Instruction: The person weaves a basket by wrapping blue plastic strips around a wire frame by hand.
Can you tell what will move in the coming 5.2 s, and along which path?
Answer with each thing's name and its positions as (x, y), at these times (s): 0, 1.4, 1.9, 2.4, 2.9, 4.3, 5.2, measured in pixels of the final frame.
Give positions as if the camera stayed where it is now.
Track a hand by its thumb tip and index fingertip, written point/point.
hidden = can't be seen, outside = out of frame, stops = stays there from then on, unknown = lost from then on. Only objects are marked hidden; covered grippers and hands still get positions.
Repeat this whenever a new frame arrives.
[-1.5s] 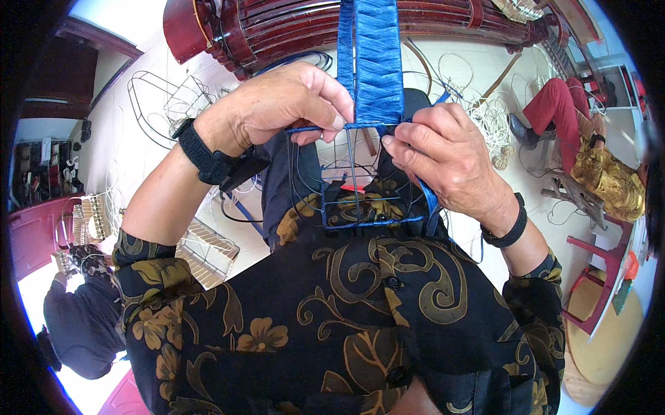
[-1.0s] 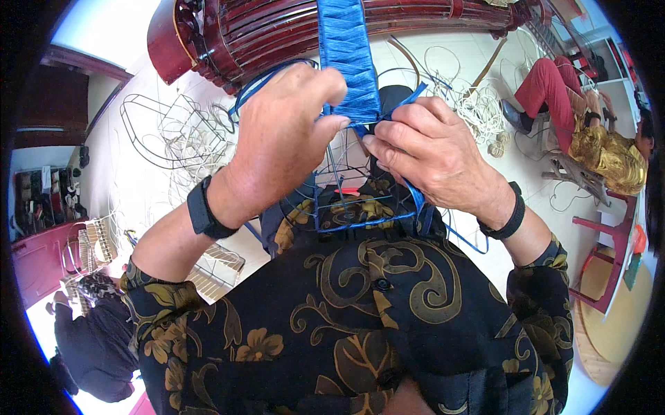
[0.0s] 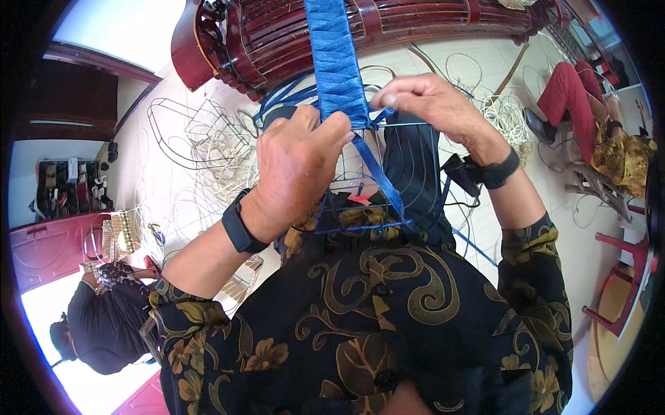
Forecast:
long blue plastic strip: (378, 174) (379, 166) (380, 169) (374, 165) (415, 168) (375, 125) (385, 164)
left hand: (341, 135)/(334, 133) (341, 139)/(341, 139) (339, 145)/(341, 138) (340, 149)/(343, 137) (346, 142)/(344, 131) (337, 140)/(335, 134) (340, 141)/(340, 134)
right hand: (385, 103)/(372, 104) (372, 104)/(357, 115) (372, 122)/(350, 130) (372, 132)/(363, 140) (418, 84)/(416, 80) (400, 110)/(400, 112) (411, 135)/(379, 108)

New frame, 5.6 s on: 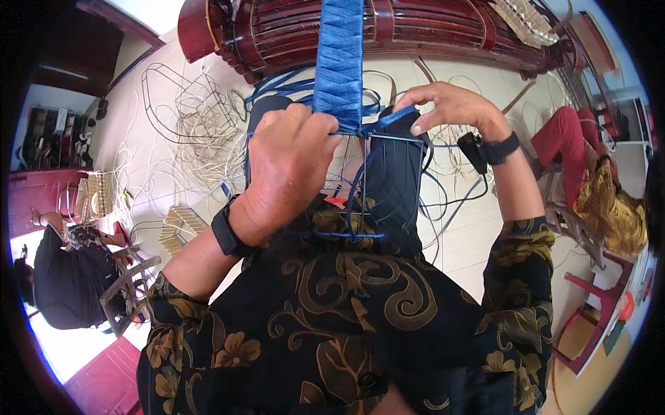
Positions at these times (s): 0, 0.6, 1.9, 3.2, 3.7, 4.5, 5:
left hand: (327, 136)/(327, 130) (331, 137)/(329, 131) (327, 136)/(327, 129) (323, 135)/(324, 130) (321, 138)/(333, 123) (316, 149)/(327, 130) (306, 156)/(334, 128)
right hand: (409, 130)/(391, 111) (440, 112)/(429, 105) (484, 92)/(484, 75) (370, 123)/(349, 128) (360, 120)/(351, 126) (360, 129)/(352, 134) (361, 129)/(351, 134)

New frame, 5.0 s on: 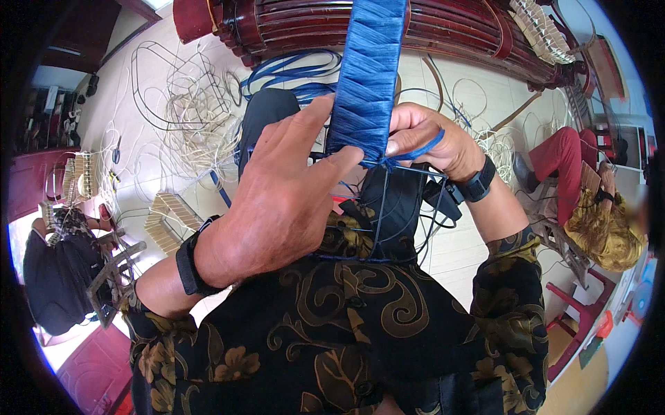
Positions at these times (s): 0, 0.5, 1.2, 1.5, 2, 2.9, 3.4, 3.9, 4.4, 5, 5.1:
wire basket frame with blue woven handle: (355, 171) (349, 173) (351, 174) (352, 174) (355, 172) (351, 161) (348, 161) (349, 159) (349, 159) (349, 155) (348, 153)
long blue plastic strip: (416, 151) (413, 156) (419, 160) (419, 158) (418, 152) (419, 143) (418, 144) (419, 144) (419, 140) stops
left hand: (316, 180)/(354, 152) (327, 184)/(349, 156) (333, 185)/(354, 158) (328, 185)/(353, 161) (330, 183)/(353, 150) (349, 160)/(348, 153) (349, 161)/(343, 154) (354, 163)/(358, 147) (339, 154)/(350, 146) (344, 166)/(361, 146) (346, 163)/(362, 142)
right hand: (380, 149)/(366, 153) (371, 151)/(357, 159) (369, 153)/(349, 160) (372, 151)/(344, 155) (378, 149)/(339, 147) (370, 139)/(342, 138) (364, 145)/(363, 157) (375, 154)/(366, 157) (366, 152)/(358, 154) (365, 157)/(350, 156) (367, 160)/(345, 154)

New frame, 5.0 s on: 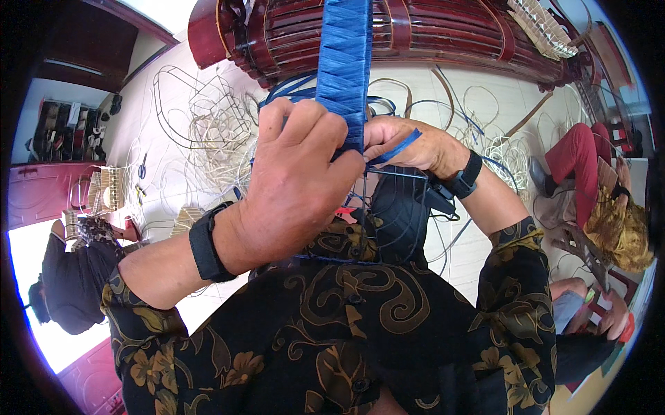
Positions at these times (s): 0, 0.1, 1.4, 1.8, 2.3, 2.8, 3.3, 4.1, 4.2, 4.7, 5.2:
wire basket frame with blue woven handle: (340, 169) (339, 167) (340, 170) (341, 170) (343, 170) (337, 173) (338, 185) (336, 181) stops
long blue plastic strip: (393, 151) (393, 150) (385, 148) (388, 145) (390, 145) (388, 145) (388, 154) (350, 164) (350, 161) (351, 164) (356, 158)
left hand: (332, 179)/(343, 161) (334, 176)/(345, 158) (345, 163)/(334, 160) (341, 163)/(338, 161) (352, 163)/(338, 161) (340, 154)/(335, 158) (330, 164)/(331, 168) (332, 161)/(336, 160) (332, 159)/(329, 164) (334, 168)/(338, 166) (349, 168)/(349, 166)
right hand: (358, 170)/(345, 170) (360, 173)/(340, 169) (353, 167)/(338, 165) (354, 166)/(343, 165) (359, 166)/(343, 164) (366, 169)/(343, 167) (409, 103)/(393, 86) (366, 168)/(362, 159) (367, 170)/(362, 161) (366, 170)/(364, 162) (370, 175)/(366, 164)

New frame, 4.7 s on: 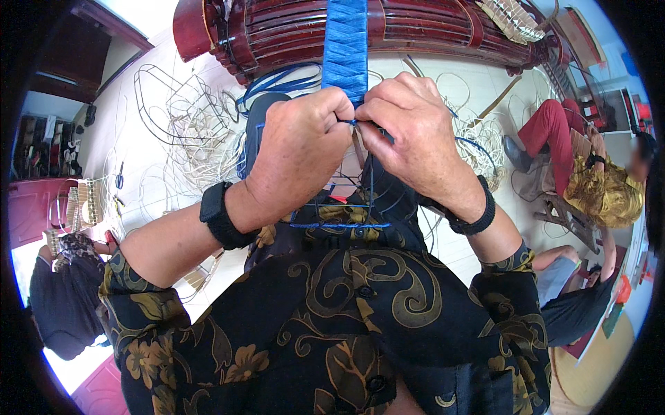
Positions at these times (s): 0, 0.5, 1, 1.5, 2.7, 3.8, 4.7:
long blue plastic strip: (355, 122) (362, 113) (410, 109) (513, 212) (470, 185) (412, 218) (418, 179)
left hand: (340, 126)/(343, 125) (355, 124)/(354, 124) (359, 148)/(355, 148) (356, 176)/(355, 176) (352, 211)/(361, 204) (353, 210)/(365, 204) (320, 153)/(325, 101)
right hand: (368, 128)/(367, 119) (376, 128)/(375, 114) (462, 86)/(475, 64) unknown

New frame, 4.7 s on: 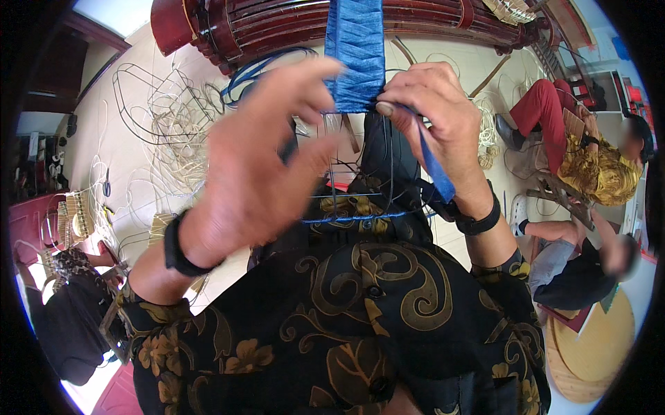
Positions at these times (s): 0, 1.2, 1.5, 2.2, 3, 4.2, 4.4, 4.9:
long blue plastic strip: (434, 166) (438, 164) (453, 148) (387, 136) (399, 150) (368, 112) (380, 115) (386, 135)
left hand: (335, 144)/(341, 86) (355, 122)/(362, 115) (365, 126)/(371, 122) (367, 116)/(367, 113) (359, 112)/(361, 110) (356, 122)/(347, 125) (361, 113)/(353, 122) (363, 115)/(361, 118)
right hand: (383, 108)/(386, 96) (393, 113)/(399, 103) (396, 109)/(400, 103) (405, 162)/(404, 145) (422, 157)/(411, 135) (375, 131)/(373, 115) (401, 143)/(391, 121) (402, 166)/(403, 152)

